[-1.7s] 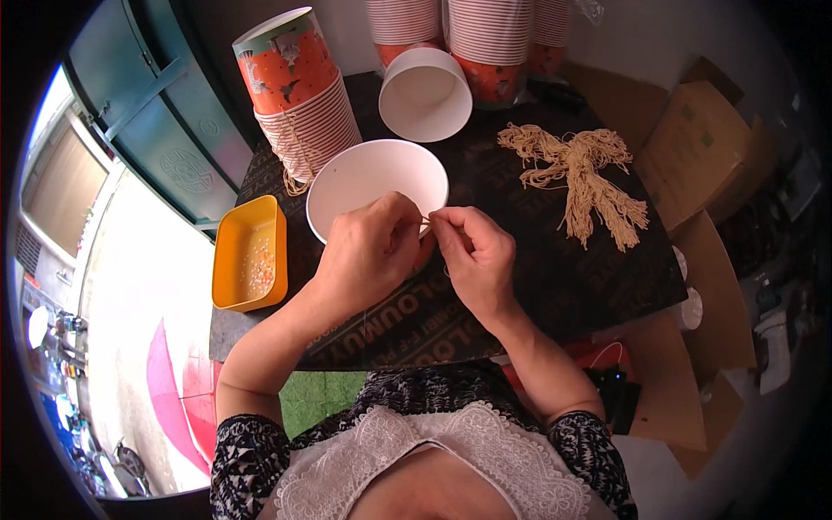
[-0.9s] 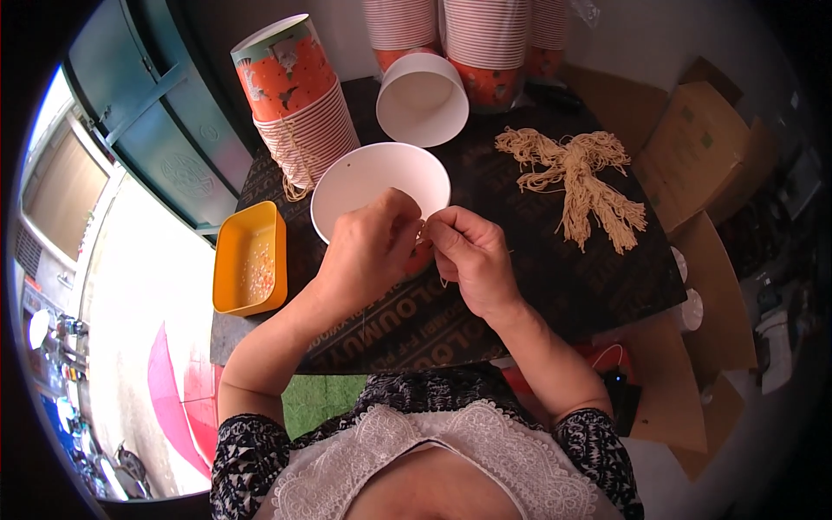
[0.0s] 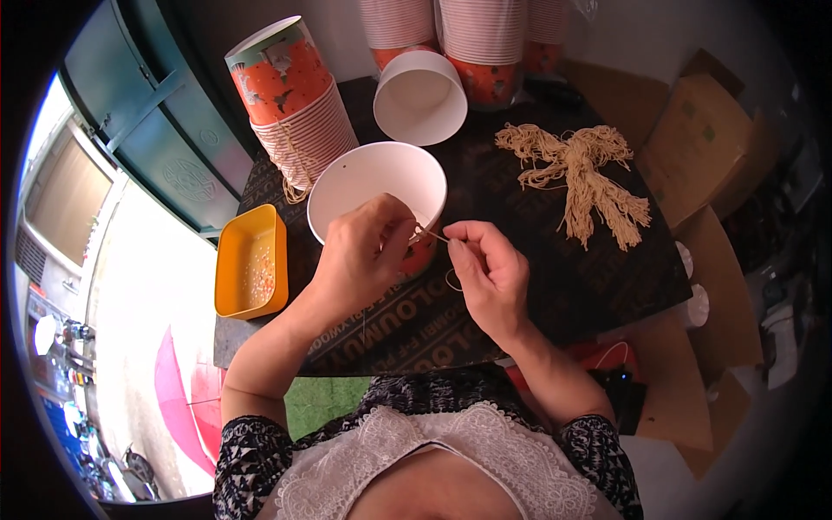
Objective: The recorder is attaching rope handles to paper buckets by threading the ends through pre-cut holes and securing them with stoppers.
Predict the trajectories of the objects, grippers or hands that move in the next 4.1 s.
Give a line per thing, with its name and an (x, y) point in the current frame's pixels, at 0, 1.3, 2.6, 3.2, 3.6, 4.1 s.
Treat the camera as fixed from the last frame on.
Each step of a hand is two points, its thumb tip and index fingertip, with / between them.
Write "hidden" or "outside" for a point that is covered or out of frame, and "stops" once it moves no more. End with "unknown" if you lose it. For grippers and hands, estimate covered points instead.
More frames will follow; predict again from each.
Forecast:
orange patterned paper bucket: (377, 204) (380, 205) (350, 221) stops
tan rope handle: (450, 247) (428, 219) (433, 215) (429, 225) (418, 221) (425, 212)
left hand: (409, 227)/(404, 222) (359, 209)/(370, 193) (421, 300)/(418, 283) (433, 311)/(438, 324) (415, 308)/(419, 317) (381, 281)/(390, 300)
right hand: (451, 244)/(449, 233) (428, 220)/(433, 220) (519, 209)/(505, 240) (460, 250)/(448, 239) (423, 299)/(417, 291) (470, 215)/(471, 213)

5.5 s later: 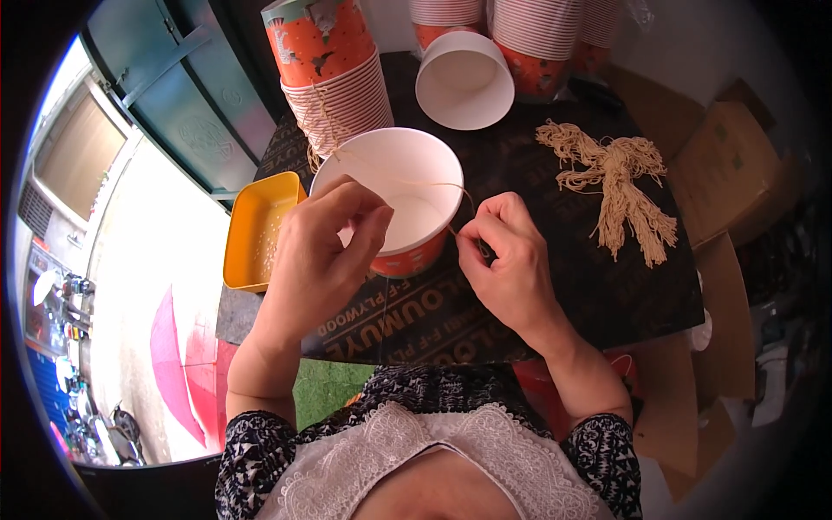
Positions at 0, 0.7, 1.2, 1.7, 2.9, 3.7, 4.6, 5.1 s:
left hand: (382, 219)/(377, 214) (426, 240)/(427, 228) (408, 228)/(406, 221) (409, 227)/(411, 214) (441, 243)/(442, 238) (423, 217)/(427, 206) (450, 229)/(444, 228) (440, 235)/(439, 226)
right hand: (466, 240)/(473, 241) (474, 253)/(479, 250) (466, 239)/(472, 239) (459, 232)/(464, 231) (463, 249)/(463, 242) (464, 244)/(463, 241) (464, 231)/(465, 226) (459, 231)/(462, 226)

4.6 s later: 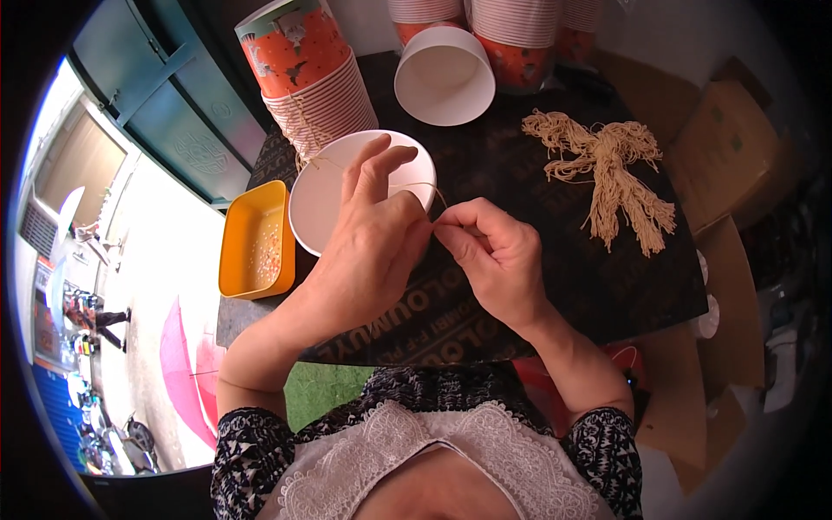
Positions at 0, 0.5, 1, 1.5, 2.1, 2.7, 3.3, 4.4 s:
tan rope handle: (430, 186) (428, 183) (418, 183) (427, 183) (429, 187) (458, 166) (435, 170) (430, 165)
left hand: (423, 229)/(416, 229) (415, 236)/(411, 227) (423, 251)/(411, 241) (437, 245)/(420, 245) (443, 249)/(427, 244) (410, 249)/(391, 220) (414, 252)/(392, 251) (411, 253)/(389, 246)
right hand: (437, 230)/(438, 225) (434, 231)/(435, 225) (440, 246)/(439, 239) (451, 239)/(460, 244) (452, 241)/(457, 245) (551, 128)/(547, 131) (485, 191)/(489, 195) (485, 229)/(488, 229)

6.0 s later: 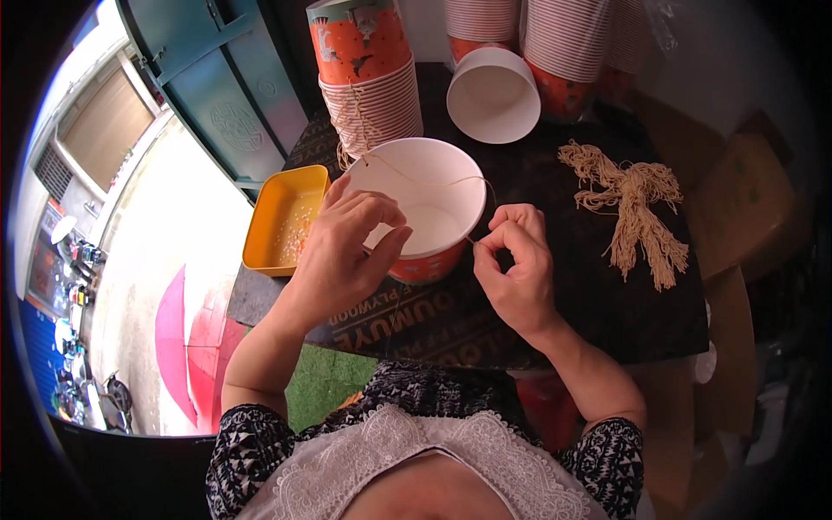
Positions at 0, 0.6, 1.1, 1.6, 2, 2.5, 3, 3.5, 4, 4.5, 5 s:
orange patterned paper bucket: (415, 208) (412, 206) (410, 206) (407, 201) (417, 194) (425, 168) (409, 175) (416, 171) (424, 175) (437, 175) (443, 175)
tan rope handle: (473, 178) (472, 178) (470, 177) (468, 183) (444, 209) (446, 193) (418, 210) (428, 207) (435, 214) (440, 209) (445, 206)
left hand: (396, 231)/(396, 225) (442, 228)/(460, 212) (449, 234)/(453, 229) (458, 238)/(449, 233) (459, 248)/(461, 238) (452, 218)/(452, 217) (439, 206)/(443, 208) (451, 214)/(449, 220) (464, 232)/(460, 230) (465, 238)/(465, 229) (469, 244)/(467, 233)
right hand: (482, 249)/(492, 254) (477, 245)/(486, 249) (472, 240)/(479, 243) (484, 238)/(484, 221) (484, 236)/(484, 239) (467, 221)/(467, 221) (470, 231)/(471, 230) (471, 236)/(475, 233) (480, 208)/(482, 203) (463, 233)/(451, 224) (468, 224)/(458, 211)

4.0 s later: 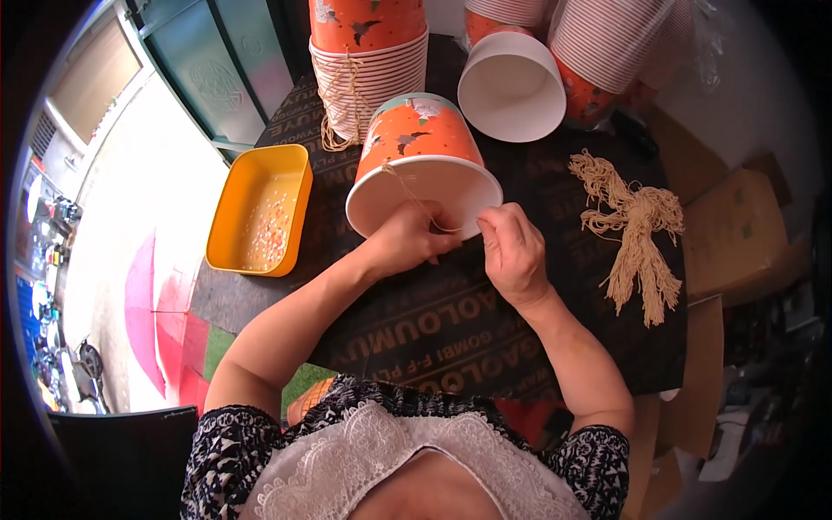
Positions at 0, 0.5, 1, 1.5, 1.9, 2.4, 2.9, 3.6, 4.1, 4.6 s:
orange patterned paper bucket: (421, 169) (435, 171) (442, 172) (438, 173) (433, 173) (426, 168) stops
tan rope handle: (429, 218) (436, 215) (443, 214) (385, 249) (386, 241) (385, 242) (385, 241) (383, 225) (385, 236) (394, 248)
left hand: (459, 241)/(453, 237) (458, 247)/(460, 236) (462, 255)/(461, 241) (464, 243)/(458, 239) (454, 232)/(455, 235) (450, 227)/(450, 229) (457, 226)/(454, 224) (458, 231)/(450, 231) (454, 235)/(451, 230) (447, 225)/(449, 218)
right hand: (482, 220)/(487, 218) (461, 250)/(450, 243) (468, 243)/(462, 231) (417, 341)/(404, 340) (483, 229)/(481, 220) (470, 230)/(466, 211) (467, 229)/(470, 226) (467, 231)/(469, 228) (473, 227)/(468, 216) (472, 231)/(465, 210)

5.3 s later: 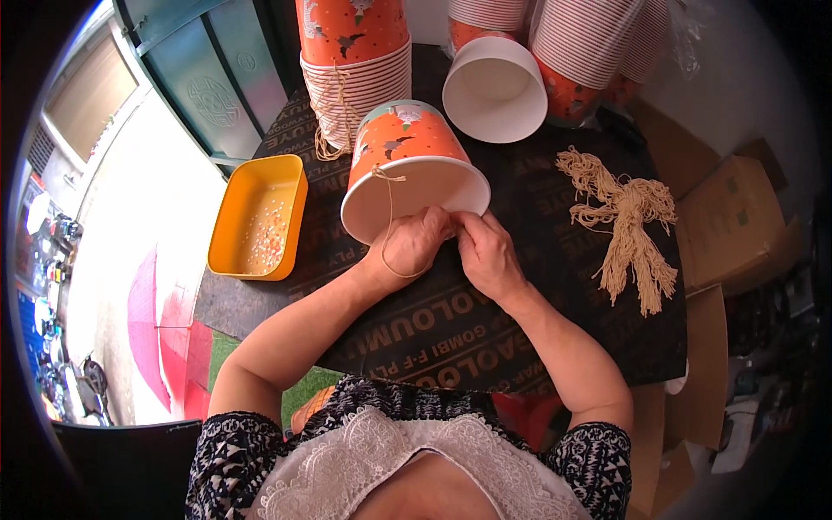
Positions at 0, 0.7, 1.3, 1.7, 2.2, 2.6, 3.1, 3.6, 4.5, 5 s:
orange patterned paper bucket: (413, 174) (407, 178) (396, 177) (394, 177) (398, 173) (409, 172) (410, 171) (401, 174) stops
tan rope handle: (383, 255) (373, 249) (361, 240) (366, 238) (373, 238) (385, 247) (384, 248) (394, 236) (425, 251) (428, 232)
left hand: (447, 231)/(440, 224) (433, 226)/(433, 220) (427, 221)/(421, 225) (441, 222)/(435, 235) (436, 237)/(432, 233) (439, 243)/(440, 235) (438, 239)/(442, 231) (436, 229)/(432, 232) (447, 220)/(448, 226) (447, 218)/(446, 223)
right hand: (462, 228)/(453, 216) (455, 240)/(457, 235) (458, 247)/(453, 237) (457, 248)/(452, 240) (452, 240)/(455, 237) (453, 238)/(455, 235) (449, 242)/(447, 232) (466, 241)/(472, 250) (471, 229)/(468, 222) (453, 230)/(457, 221)

